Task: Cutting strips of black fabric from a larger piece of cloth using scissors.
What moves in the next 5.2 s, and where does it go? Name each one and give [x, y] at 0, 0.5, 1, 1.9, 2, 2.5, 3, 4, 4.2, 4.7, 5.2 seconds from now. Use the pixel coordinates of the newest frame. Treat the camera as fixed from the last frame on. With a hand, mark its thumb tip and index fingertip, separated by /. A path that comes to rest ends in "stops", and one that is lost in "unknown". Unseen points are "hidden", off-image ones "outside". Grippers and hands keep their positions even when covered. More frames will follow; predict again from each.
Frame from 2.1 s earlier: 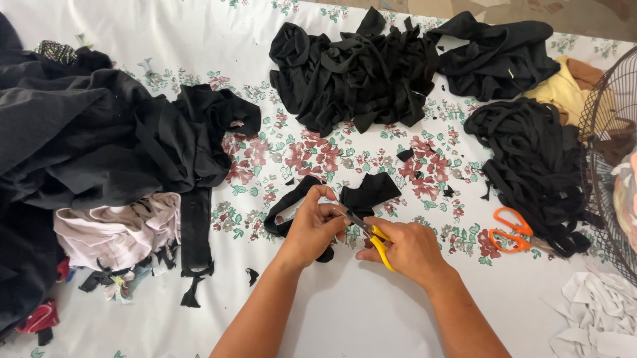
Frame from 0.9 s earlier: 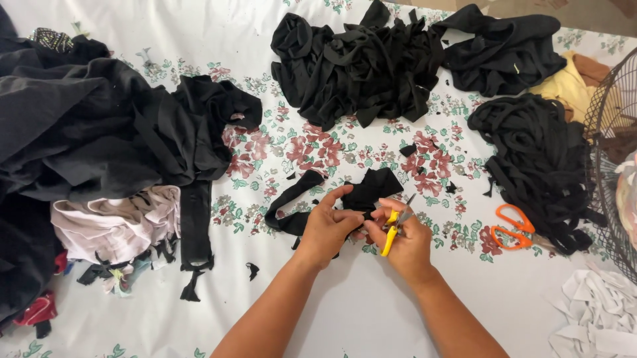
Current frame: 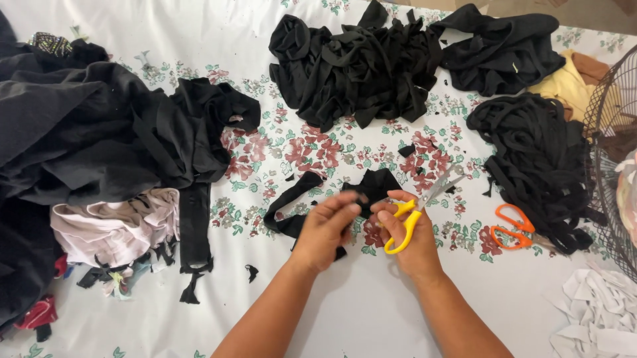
yellow-handled scissors: [418, 209] [416, 208] [408, 199] [412, 210] [411, 211] [473, 202] [490, 210] [390, 237] [408, 226] [417, 219] [422, 213]
black fabric strip: [289, 216] [318, 211] hidden hidden hidden hidden hidden hidden hidden hidden hidden
black fabric strip with a wide end: [372, 185] [372, 185] [372, 185] [364, 205] [362, 206] [395, 214] [397, 214] [414, 195] [418, 198] stops
left hand: [353, 208]/[357, 200] [305, 220]/[310, 208] [356, 142]/[345, 99] [342, 213]/[349, 208] [340, 212]/[348, 208] [343, 233]/[350, 226] [356, 238]/[359, 226] [361, 240]/[363, 231] [355, 228]/[361, 213] [365, 225]/[360, 222] [363, 227]/[362, 211]
right hand: [385, 214]/[391, 195] [389, 211]/[405, 189] [384, 214]/[405, 189] [379, 221]/[382, 201] [378, 224]/[381, 203] [439, 192]/[447, 186] [456, 194]/[467, 186] [367, 242]/[370, 217] [377, 236]/[380, 216] [380, 225]/[389, 205] [384, 223]/[391, 203]

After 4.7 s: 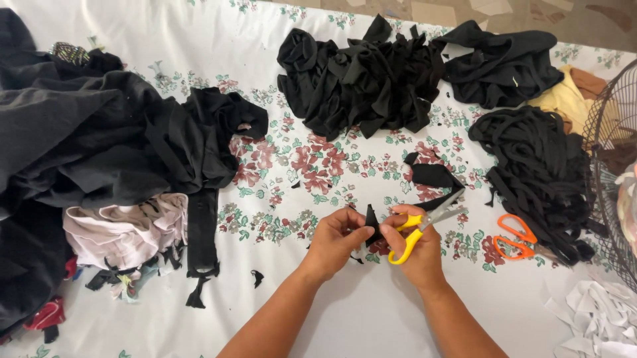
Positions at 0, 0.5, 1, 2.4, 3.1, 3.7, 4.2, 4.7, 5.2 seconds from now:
yellow-handled scissors: [422, 226] [426, 220] [423, 222] [420, 223] [418, 224] [422, 216] [423, 222] [380, 234] [375, 238]
black fabric strip with a wide end: [428, 205] [424, 206] [417, 204] [414, 204] [413, 203] [414, 206] [413, 203] [407, 212] [401, 218]
left hand: [370, 231]/[366, 228] [369, 232]/[368, 216] [365, 225]/[363, 221] [367, 226]/[362, 220] [372, 227]/[371, 219] [369, 235]/[367, 216] [372, 230]/[371, 230] [346, 211]/[351, 208] [348, 216]/[351, 215]
right hand: [386, 230]/[394, 211] [389, 229]/[396, 210] [386, 231]/[392, 212] [381, 231]/[390, 210] [385, 230]/[390, 207] [387, 229]/[391, 208] [383, 231]/[391, 208] [359, 259]/[376, 208] [360, 264]/[372, 226]

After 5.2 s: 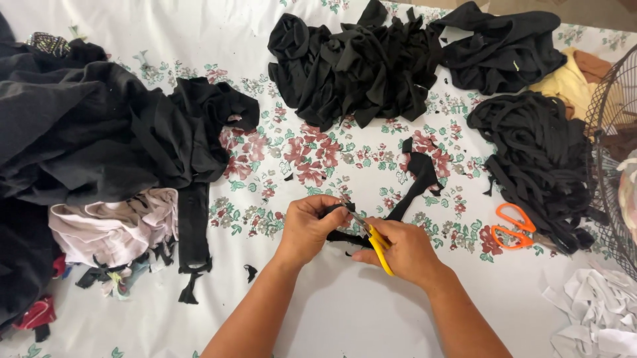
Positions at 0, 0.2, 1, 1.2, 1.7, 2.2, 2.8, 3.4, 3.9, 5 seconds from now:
yellow-handled scissors: [370, 233] [373, 234] [377, 235] [377, 237] [394, 221] [408, 211] [389, 236] [404, 215] [408, 216] [371, 231]
black fabric strip with a wide end: [397, 212] [398, 213] [396, 214] [396, 214] [404, 204] [381, 238] [403, 210] [378, 241] [382, 236] [402, 215]
left hand: [343, 210]/[346, 209] [339, 208]/[342, 206] [341, 217]/[344, 218] [344, 225]/[344, 226] [351, 218]/[353, 216] [367, 228]/[366, 225] [360, 222]/[353, 203] [365, 231]/[359, 205] [365, 228]/[353, 202] [348, 211]/[330, 196]
right hand: [356, 260]/[367, 220] [359, 258]/[369, 224] [367, 262]/[376, 226] [368, 266]/[376, 229] [370, 235]/[373, 210] [379, 224]/[382, 204] [370, 234]/[375, 211] [379, 231]/[381, 209] [378, 228]/[381, 208] [352, 257]/[367, 213]

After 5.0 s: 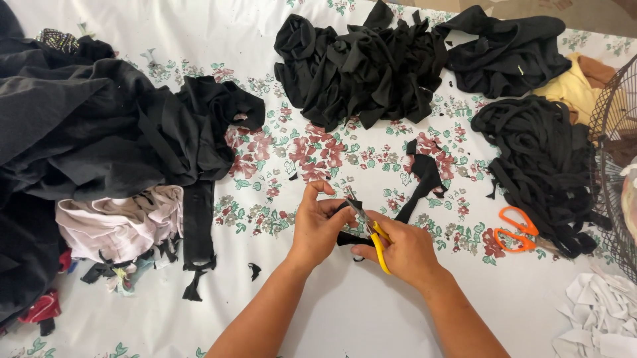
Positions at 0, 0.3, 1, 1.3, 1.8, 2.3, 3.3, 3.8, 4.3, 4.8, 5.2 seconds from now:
yellow-handled scissors: [372, 230] [371, 230] [379, 234] [395, 218] [411, 210] [416, 213] [437, 189] [417, 204] [406, 207] [415, 205] [419, 205]
black fabric strip with a wide end: [404, 214] [401, 213] [401, 212] [407, 200] [382, 237] [378, 239] [325, 206] [309, 213] [326, 205] [325, 207] [349, 219]
left hand: [350, 210]/[332, 194] [346, 209]/[327, 194] [351, 212]/[334, 193] [360, 216]/[355, 201] [360, 223]/[368, 216] [367, 218]/[372, 223] [300, 200]/[289, 196] [361, 225]/[360, 217] [355, 208]/[360, 210] [373, 235]/[377, 199] [358, 214]/[364, 210]
right hand: [354, 255]/[369, 212] [353, 253]/[367, 215] [357, 252]/[371, 208] [370, 226]/[382, 201] [382, 221]/[388, 200] [384, 221]/[391, 200] [418, 197]/[434, 178] [398, 206]/[409, 181] [378, 224]/[375, 201] [388, 217]/[384, 203] [391, 214]/[390, 196]

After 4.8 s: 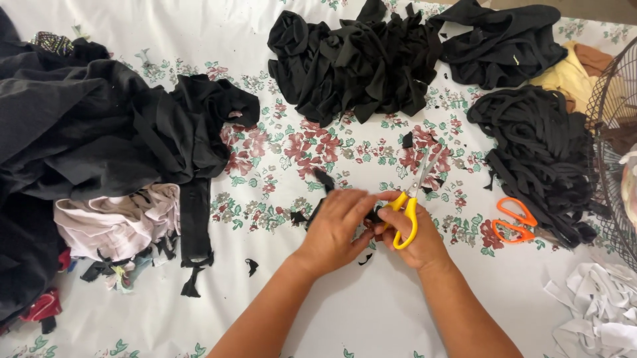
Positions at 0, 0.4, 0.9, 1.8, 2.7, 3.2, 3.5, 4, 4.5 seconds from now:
yellow-handled scissors: [411, 199] [415, 199] [410, 203] [431, 195] [424, 199] [418, 205] [411, 208] [408, 209] [405, 219]
black fabric strip with a wide end: [320, 204] [346, 215] [347, 211] [333, 203] [321, 201] [317, 203] [316, 204] [315, 204] [327, 215]
left hand: [368, 230]/[371, 194] [354, 209]/[360, 206] [357, 209]/[361, 205] [371, 223]/[370, 214] [363, 215]/[363, 207] [366, 221]/[365, 217] [367, 221]/[363, 216] [365, 225]/[358, 207] [357, 212]/[350, 196]
right hand: [384, 212]/[380, 198] [387, 209]/[386, 191] [380, 216]/[380, 197] [399, 202]/[400, 189] [390, 212]/[391, 190] [387, 219]/[387, 194] [380, 221]/[382, 196] [380, 226]/[381, 198] [373, 228]/[377, 199]

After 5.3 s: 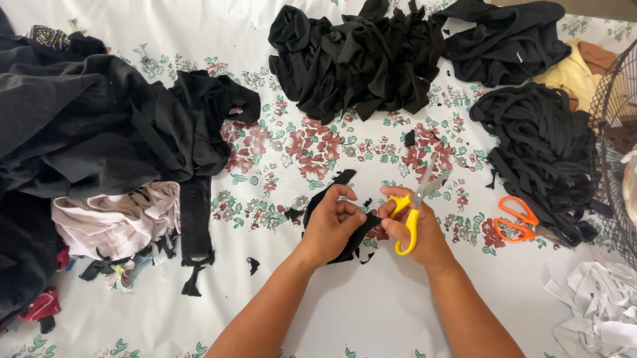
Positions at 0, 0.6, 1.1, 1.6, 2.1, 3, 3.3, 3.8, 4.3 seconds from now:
yellow-handled scissors: [414, 206] [413, 204] [408, 208] [374, 221] [375, 225] [381, 230] stops
black fabric strip with a wide end: [333, 219] [320, 208] [332, 214] [336, 209] [334, 209] [330, 211] [330, 212] [331, 215] [332, 218]
left hand: [362, 217]/[353, 200] [376, 221]/[361, 191] [364, 216]/[364, 213] [350, 205]/[340, 184] [350, 205]/[335, 181] [347, 213]/[337, 180] [346, 216]/[338, 182] [349, 223]/[341, 184] [349, 226]/[344, 185]
right hand: [387, 224]/[384, 193] [382, 220]/[383, 195] [376, 223]/[376, 197] [357, 250]/[370, 199] [361, 249]/[371, 211] [372, 255]/[379, 225] [367, 263]/[371, 220] [373, 261]/[376, 224] [371, 266]/[375, 227]

